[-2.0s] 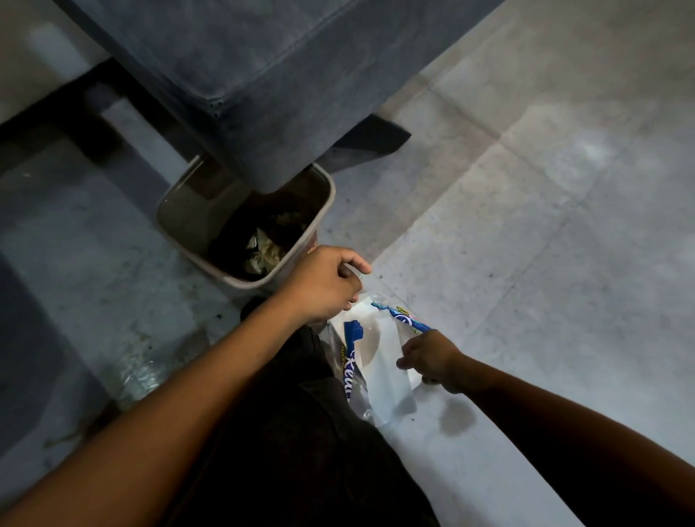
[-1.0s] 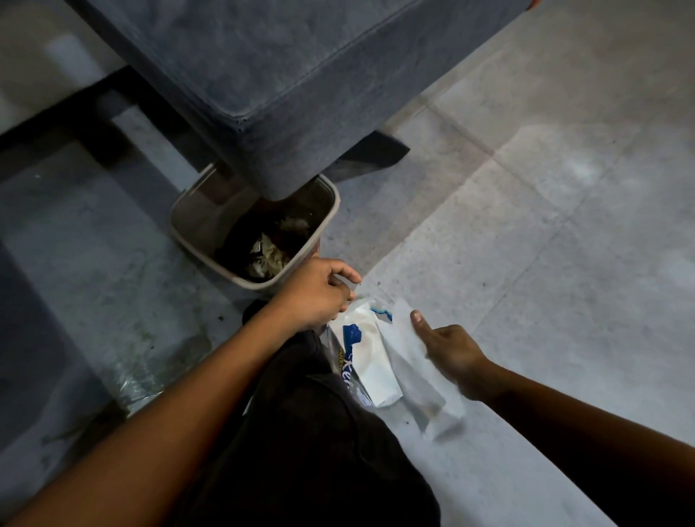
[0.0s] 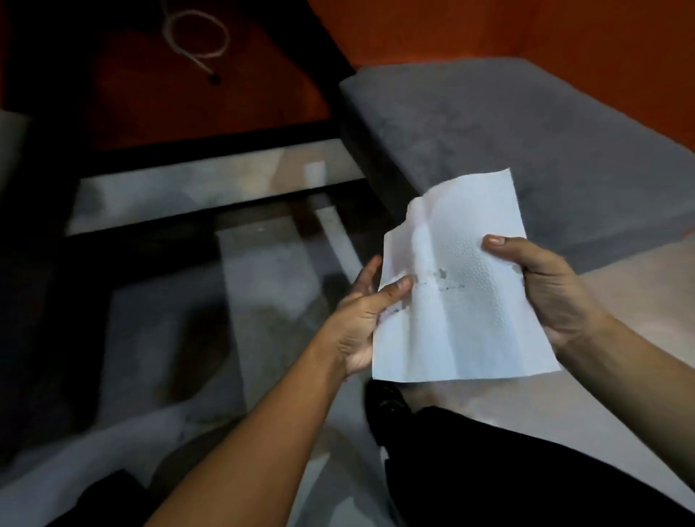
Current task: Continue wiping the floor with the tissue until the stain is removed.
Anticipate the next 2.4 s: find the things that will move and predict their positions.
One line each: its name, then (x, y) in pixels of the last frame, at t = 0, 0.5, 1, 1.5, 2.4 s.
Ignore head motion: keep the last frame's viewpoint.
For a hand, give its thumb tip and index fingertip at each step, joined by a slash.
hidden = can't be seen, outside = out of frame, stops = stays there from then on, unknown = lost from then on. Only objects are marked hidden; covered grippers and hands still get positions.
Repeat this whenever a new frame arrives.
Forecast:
white paper tissue: (458, 285) (263, 374) (219, 410) (212, 403) (256, 334)
left hand: (416, 289)/(394, 262) (230, 395)/(232, 405) (187, 407)/(174, 408) (225, 419)/(209, 395) (272, 340)/(256, 319)
right hand: (484, 244)/(446, 239) (281, 360)/(288, 355) (241, 399)/(246, 379) (224, 422)/(218, 384) (274, 342)/(282, 327)

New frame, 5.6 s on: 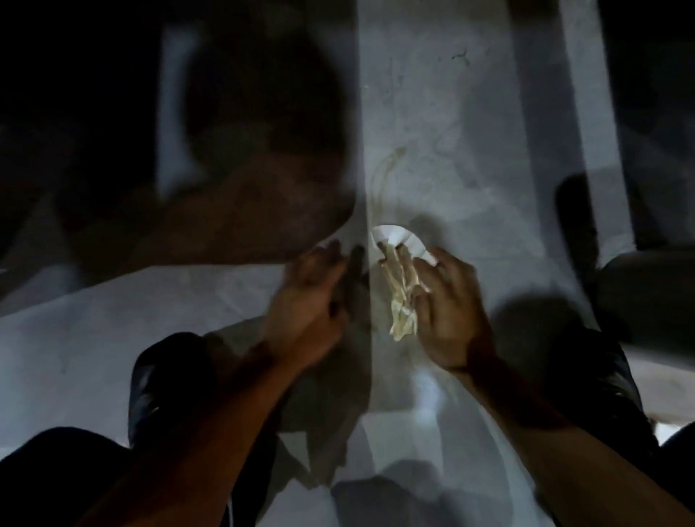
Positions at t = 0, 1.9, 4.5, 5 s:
white paper tissue: (402, 278) (355, 309) hidden (298, 328)
left hand: (342, 308)/(344, 261) (340, 320)/(344, 306) unknown
right hand: (419, 287)/(417, 258) (351, 317)/(349, 309) unknown

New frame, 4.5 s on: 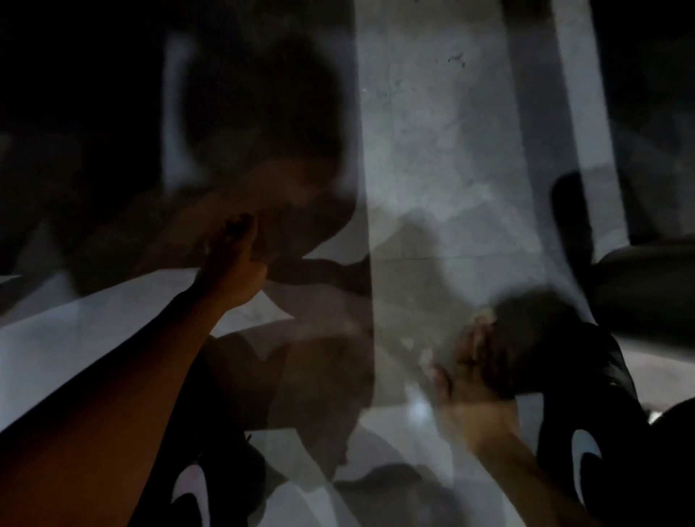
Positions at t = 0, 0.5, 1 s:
white paper tissue: hidden (302, 328) (450, 324)

